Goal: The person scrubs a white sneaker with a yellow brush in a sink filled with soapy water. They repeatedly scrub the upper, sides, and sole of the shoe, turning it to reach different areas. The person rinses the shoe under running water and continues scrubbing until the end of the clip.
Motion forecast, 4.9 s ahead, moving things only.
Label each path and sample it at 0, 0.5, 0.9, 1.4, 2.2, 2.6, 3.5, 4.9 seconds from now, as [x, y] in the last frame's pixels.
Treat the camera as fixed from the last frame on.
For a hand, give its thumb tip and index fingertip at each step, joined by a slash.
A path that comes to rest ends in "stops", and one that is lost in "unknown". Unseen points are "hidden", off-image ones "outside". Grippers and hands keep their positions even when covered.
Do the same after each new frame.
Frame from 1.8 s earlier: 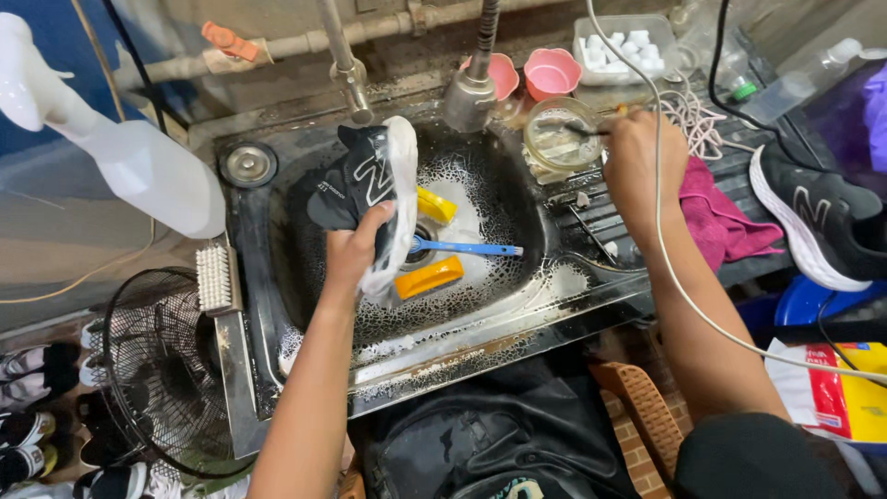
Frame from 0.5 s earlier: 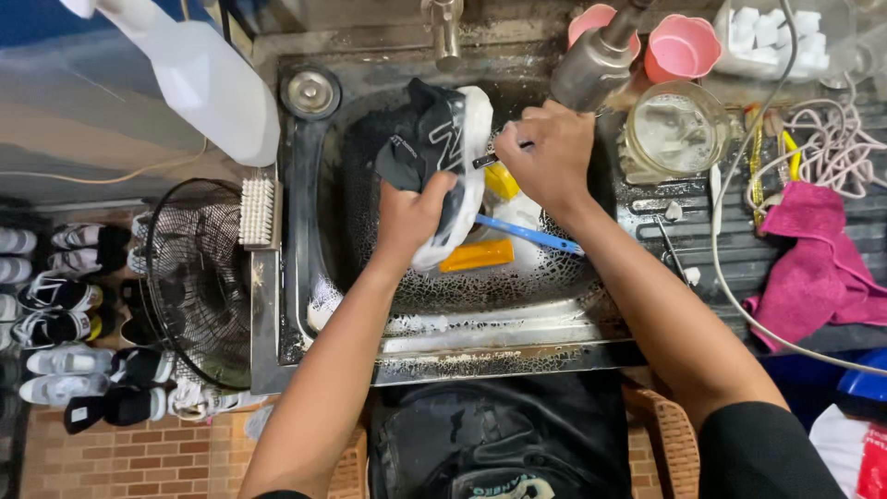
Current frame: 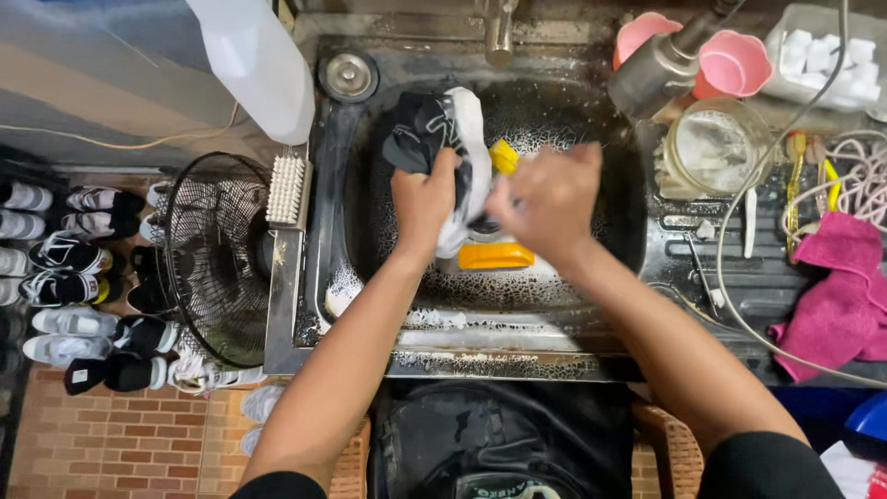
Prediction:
black sneaker with white sole: [443, 159] [450, 176] [473, 193] [497, 197] [512, 179] stops
thin black-handled brush: [524, 198] [485, 243] [518, 183] [547, 175] [518, 198] [599, 129] [616, 115] [638, 112]
left hand: [456, 163]/[451, 164] [453, 167]/[454, 167] [471, 175]/[475, 188] [477, 174]/[493, 190] [493, 175]/[502, 190] [474, 181]/[484, 193] stops
right hand: [500, 183]/[516, 205] [467, 218]/[485, 249] [513, 163]/[535, 205] [538, 158]/[549, 194] [512, 176]/[522, 211] [604, 116]/[604, 157] [611, 105]/[617, 126] [636, 79]/[635, 135]

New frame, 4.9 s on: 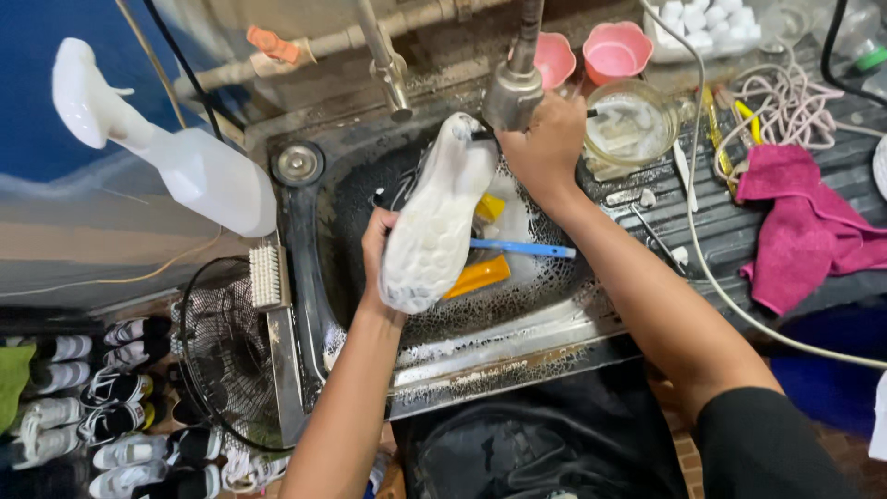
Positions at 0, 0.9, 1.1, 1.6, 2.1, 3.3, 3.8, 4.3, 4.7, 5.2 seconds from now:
black sneaker with white sole: [438, 215] [440, 224] [437, 223] [428, 218] [424, 223] [426, 258] [426, 244] [424, 247] [394, 216] [411, 213]
thin black-handled brush: [520, 128] [492, 148] [495, 152] [460, 218] [456, 202] [446, 251] [441, 228] [443, 206] [443, 218] [474, 168]
left hand: [408, 219]/[426, 226] [411, 229]/[419, 236] [409, 228]/[421, 236] [400, 224]/[411, 232] [400, 222]/[411, 234] [419, 233]/[428, 240] [410, 227]/[418, 236] [415, 231]/[427, 242] [372, 213]/[384, 227] [391, 229]/[386, 244]
right hand: [505, 103]/[526, 146] [491, 134]/[500, 149] [493, 137]/[505, 167] [444, 203]/[471, 234] [440, 189]/[470, 220] [421, 239]/[456, 256] [420, 218]/[448, 231] [424, 196]/[448, 223] [434, 207]/[455, 232] [467, 160]/[483, 181]

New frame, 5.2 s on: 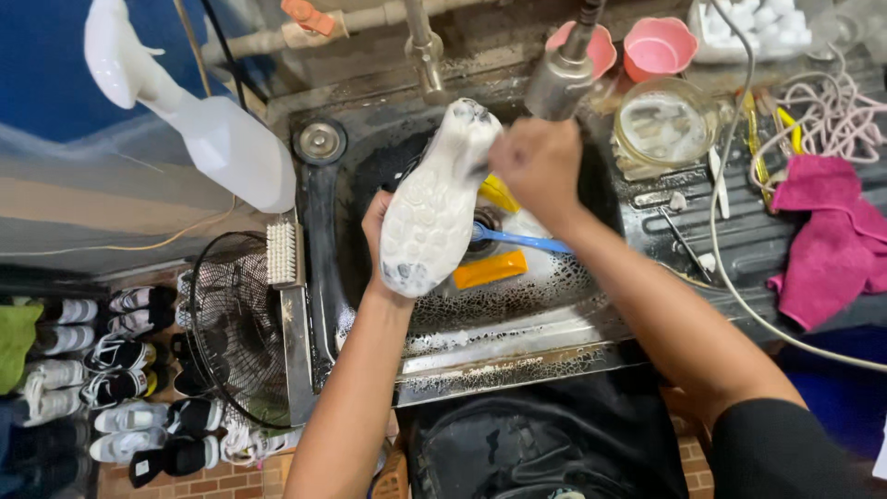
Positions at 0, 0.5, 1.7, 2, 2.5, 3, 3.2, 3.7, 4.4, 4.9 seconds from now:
black sneaker with white sole: [437, 200] [446, 203] [454, 212] [452, 207] [437, 205] [416, 201] [435, 214] [450, 226] [445, 211] [437, 200]
thin black-handled brush: [506, 158] [526, 174] [519, 177] [503, 194] [494, 188] [463, 239] [459, 241] [469, 195] [467, 236] [484, 188]
left hand: [415, 214]/[409, 230] [420, 213]/[417, 225] [429, 224]/[444, 229] [439, 217]/[443, 221] [431, 219]/[434, 220] [419, 210]/[418, 220] [415, 210]/[422, 213] [434, 218]/[446, 225] [425, 208]/[437, 213] [410, 207]/[414, 221]
right hand: [500, 149]/[514, 172] [516, 158]/[526, 187] [499, 172]/[513, 194] [479, 187]/[507, 218] [475, 181]/[500, 202] [436, 238]/[464, 248] [446, 223]/[466, 243] [455, 181]/[480, 215] [445, 220]/[471, 248] [473, 174]/[497, 207]

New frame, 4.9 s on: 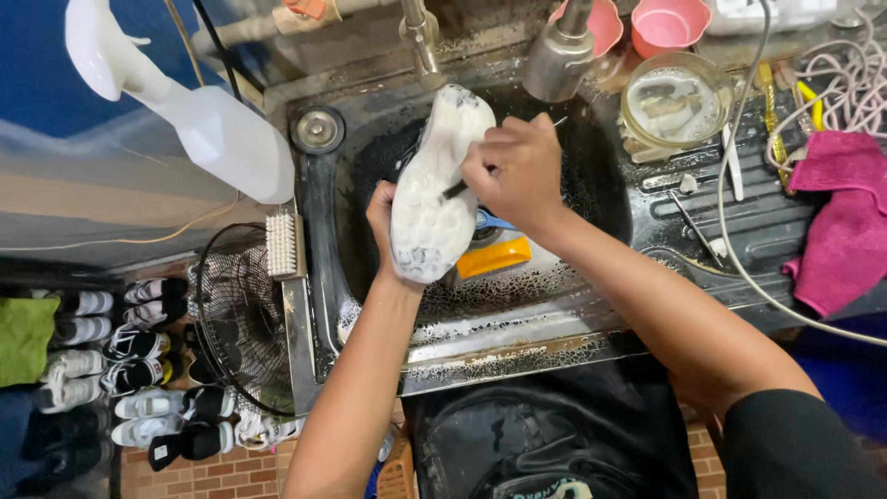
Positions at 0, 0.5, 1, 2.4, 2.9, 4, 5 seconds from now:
black sneaker with white sole: [438, 184] [441, 184] [462, 203] [450, 184] [450, 168] [461, 190] [479, 209]
thin black-handled brush: [485, 171] [481, 218] [512, 144] [498, 160] [510, 157] [503, 167] [529, 216]
left hand: [410, 193]/[415, 207] [419, 198]/[417, 212] [446, 204]/[451, 215] [414, 180]/[438, 183] [421, 187]/[455, 158] [418, 178]/[473, 182] [465, 218]/[474, 254]
right hand: [474, 157]/[499, 190] [459, 208]/[487, 230] [496, 123]/[517, 162] [483, 150]/[506, 184] [500, 149]/[497, 167] [508, 137]/[530, 188] [525, 179]/[546, 234]

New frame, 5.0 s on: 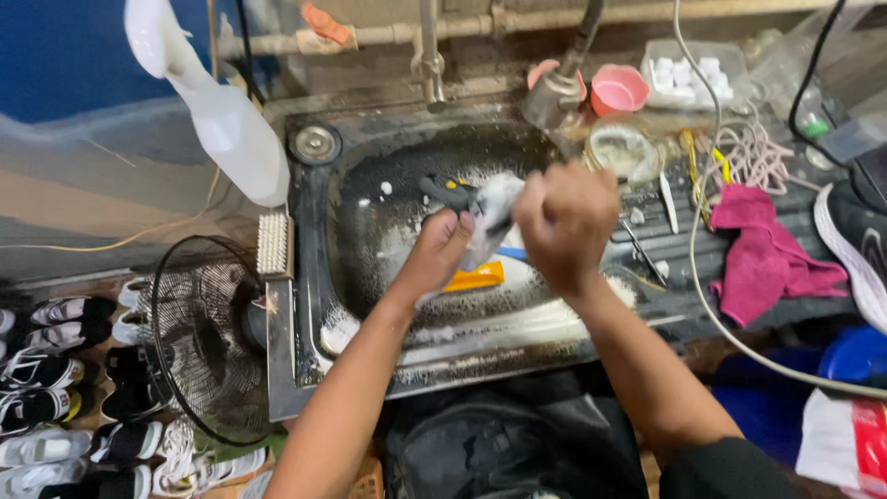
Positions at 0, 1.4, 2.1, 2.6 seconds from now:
black sneaker with white sole: [478, 215] [463, 216] [448, 232] [437, 232]
thin black-handled brush: [534, 211] [561, 152] [467, 200] [468, 217]
left hand: [466, 221]/[469, 256] [446, 175]/[467, 199] [435, 188]/[445, 219] [429, 189]/[438, 215]
right hand: [533, 179]/[546, 227] [550, 155]/[565, 168] [452, 193]/[479, 215] [445, 215]/[471, 230]

